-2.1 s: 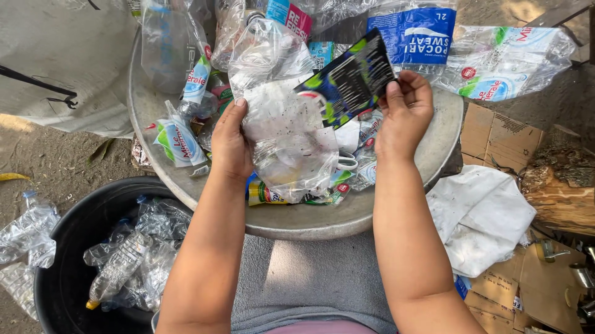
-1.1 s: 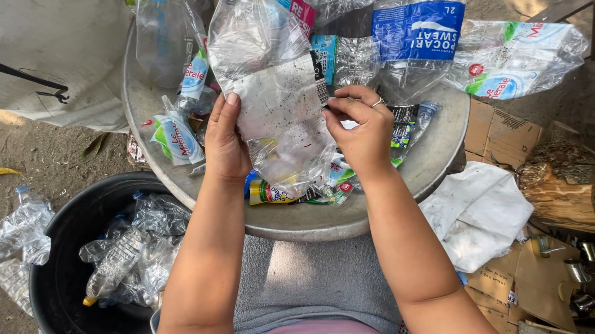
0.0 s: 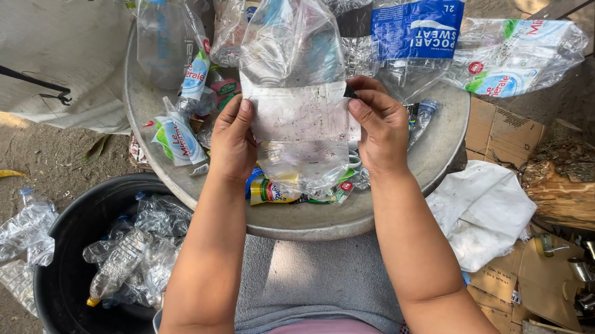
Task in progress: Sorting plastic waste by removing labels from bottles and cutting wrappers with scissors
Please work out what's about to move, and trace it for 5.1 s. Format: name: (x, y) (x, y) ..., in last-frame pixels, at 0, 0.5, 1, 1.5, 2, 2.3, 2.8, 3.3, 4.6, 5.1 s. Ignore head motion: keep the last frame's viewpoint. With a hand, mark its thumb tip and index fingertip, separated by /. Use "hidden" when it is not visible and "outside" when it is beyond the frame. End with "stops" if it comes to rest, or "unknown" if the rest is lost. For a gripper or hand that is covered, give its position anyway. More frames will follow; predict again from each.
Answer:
large flattened clear bottle: (297, 97) (299, 101) (289, 97) (293, 105) (284, 103) (287, 97) (305, 97) (318, 100) (291, 121) (82, 292)
white dirty label: (299, 113) (301, 119) (291, 109) (294, 117) (316, 110) (328, 125) stops
left hand: (245, 99)/(255, 93) (245, 103)/(255, 95) (233, 98)/(242, 90) (238, 100)/(249, 92) (234, 104)/(243, 94) (230, 96)/(238, 88) (249, 99)/(256, 91) (264, 107)/(270, 101) (232, 167)/(224, 146) outside
right hand: (349, 102)/(349, 99) (345, 111)/(337, 101) (374, 89)/(346, 96) (337, 113)/(329, 110) (334, 107)/(328, 104) (347, 89)/(343, 86) (346, 95)/(349, 94) (368, 88)/(368, 87) (362, 99)/(366, 82) (125, 293)/(133, 256)

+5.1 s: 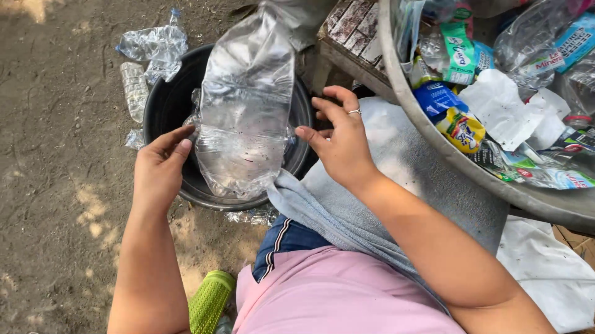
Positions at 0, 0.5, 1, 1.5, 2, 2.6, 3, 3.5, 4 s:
white-handled scissors: hidden hidden hidden (511, 153) outside outside outside outside outside
clear Refresh mineral water bottle: (532, 39) (532, 39) (532, 39) (532, 39) (566, 30) outside (573, 59) (547, 34) (560, 49)
left hand: (191, 144)/(194, 127) (288, 125)/(268, 73) outside (535, 19)/(551, 4) (530, 42)/(539, 22) (547, 126)/(583, 80) (565, 66)/(565, 39) (561, 27)/outside (574, 37)/(587, 2)
right hand: (296, 129)/(313, 104) (523, 272)/(501, 227) (558, 171)/(546, 162) (530, 168)/(524, 162) outside outside outside outside/(551, 132) outside/(563, 115)

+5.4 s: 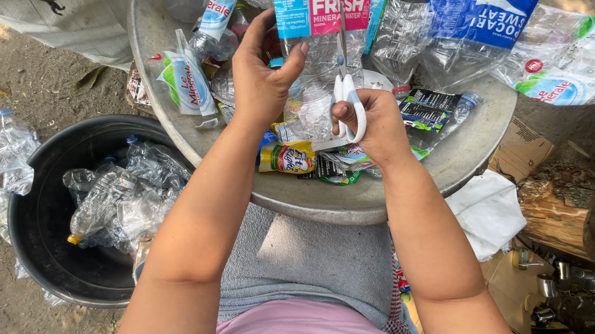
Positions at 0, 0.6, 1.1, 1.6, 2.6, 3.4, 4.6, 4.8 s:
white-handled scissors: (341, 63) (353, 58) (351, 54) (359, 53) (362, 51) (342, 136) (343, 142) (343, 142)
clear Refresh mineral water bottle: (321, 46) (328, 51) (327, 50) (334, 52) (335, 56) (281, 35) (340, 42) (339, 49)
pink and blue Refresh label: (322, 17) (333, 18) (332, 17) (343, 20) (344, 24) outside (330, 26) (333, 29)
left hand: (305, 52)/(286, 13) (312, 61)/(294, 16) (311, 61)/(293, 15) (316, 68)/(304, 19) (317, 69)/(304, 21) (237, 22)/(227, 5) (316, 62)/(308, 41) (310, 56)/(307, 27)
right hand: (333, 108)/(334, 119) (356, 98)/(340, 110) (344, 99)/(345, 113) (356, 93)/(344, 111) (345, 102)/(343, 105) (338, 167)/(360, 158) (383, 60)/(397, 47) (387, 56)/(396, 48)

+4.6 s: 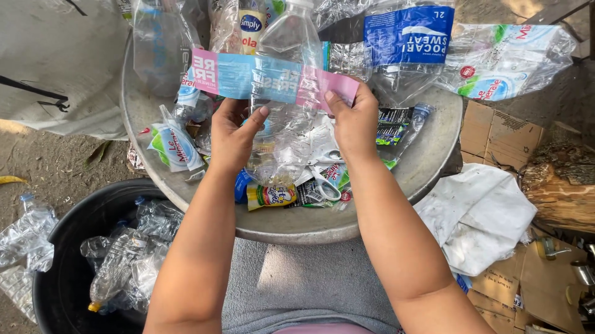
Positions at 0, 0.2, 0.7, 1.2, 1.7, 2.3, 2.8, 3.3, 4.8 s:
clear Refresh mineral water bottle: (284, 91) (285, 97) (282, 102) (281, 103) (279, 105) (292, 104) (293, 104) (279, 104) (269, 101)
pink and blue Refresh label: (274, 80) (278, 82) (274, 83) (271, 85) (286, 92) (278, 92) (289, 98) (285, 95) (290, 121)
left hand: (269, 110)/(260, 95) (263, 107)/(257, 84) (247, 105)/(255, 93) (244, 103)/(259, 109) (250, 105)/(266, 119) (255, 106)/(265, 107) (256, 105)/(268, 102) (252, 105)/(266, 124) (240, 102)/(237, 81)
right hand: (328, 95)/(335, 83) (329, 91)/(336, 83) (319, 100)/(321, 93) (316, 102)/(318, 95) (319, 104)/(313, 94) (318, 104)/(320, 97) (321, 101)/(325, 109) (328, 100)/(323, 98) (290, 133)/(291, 128)

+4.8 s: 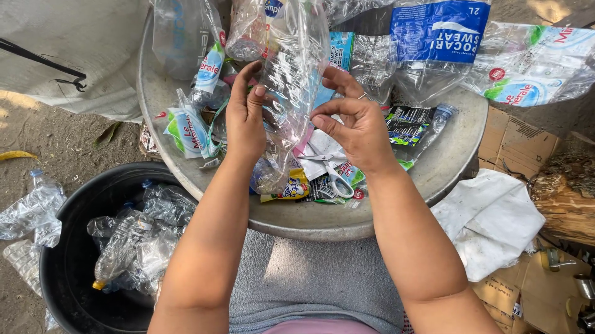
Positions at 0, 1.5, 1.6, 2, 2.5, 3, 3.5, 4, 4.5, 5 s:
white-handled scissors: (327, 162) (327, 162) (327, 162) (327, 162) (327, 162) (327, 162) (327, 162) (327, 162) (341, 173) (349, 158)
clear Refresh mineral water bottle: (293, 88) (257, 56) (277, 66) (292, 88) (163, 245) (98, 313) hidden hidden hidden hidden
left hand: (262, 87)/(260, 65) (247, 84)/(236, 68) (268, 88)/(250, 71) (284, 119)/(263, 85) (158, 297)/(133, 262) (100, 333)/(39, 331) (124, 316)/(83, 282) (254, 232)/(252, 207) (353, 166)/(356, 147) (359, 63)/(402, 21)
right hand: (313, 124)/(314, 119) (325, 102)/(332, 73) (314, 112)/(325, 86) (331, 119)/(337, 103) (215, 305)/(226, 265) outside/(162, 282) (286, 328)/(264, 274) (359, 199)/(354, 179) (345, 182)/(354, 163) (352, 177)/(361, 155)

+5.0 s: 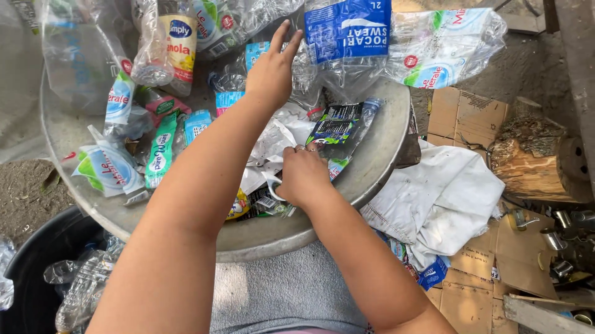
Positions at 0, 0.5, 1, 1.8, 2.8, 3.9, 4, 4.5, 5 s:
white-handled scissors: (282, 167) (251, 166) (258, 187) (202, 153) (208, 136) stops
clear bottle with teal label: (277, 58) (289, 72) (215, 61) (181, 84) (194, 91) (197, 93) (198, 93) (200, 92) (214, 96)
left hand: (272, 75)/(300, 31) (289, 64)/(279, 85) (190, 120)/(178, 80) (191, 133)/(167, 109) (197, 136)/(189, 116) (198, 137)/(193, 122) (198, 136)/(194, 122) (201, 138)/(195, 122) (213, 144)/(203, 119)
right hand: (286, 185)/(292, 162) (275, 194)/(280, 153) (261, 234)/(243, 185) (201, 170)/(222, 190) (216, 165)/(224, 177) (215, 170)/(229, 174) (215, 171)/(229, 174) (218, 167)/(232, 177) (219, 163)/(231, 173)

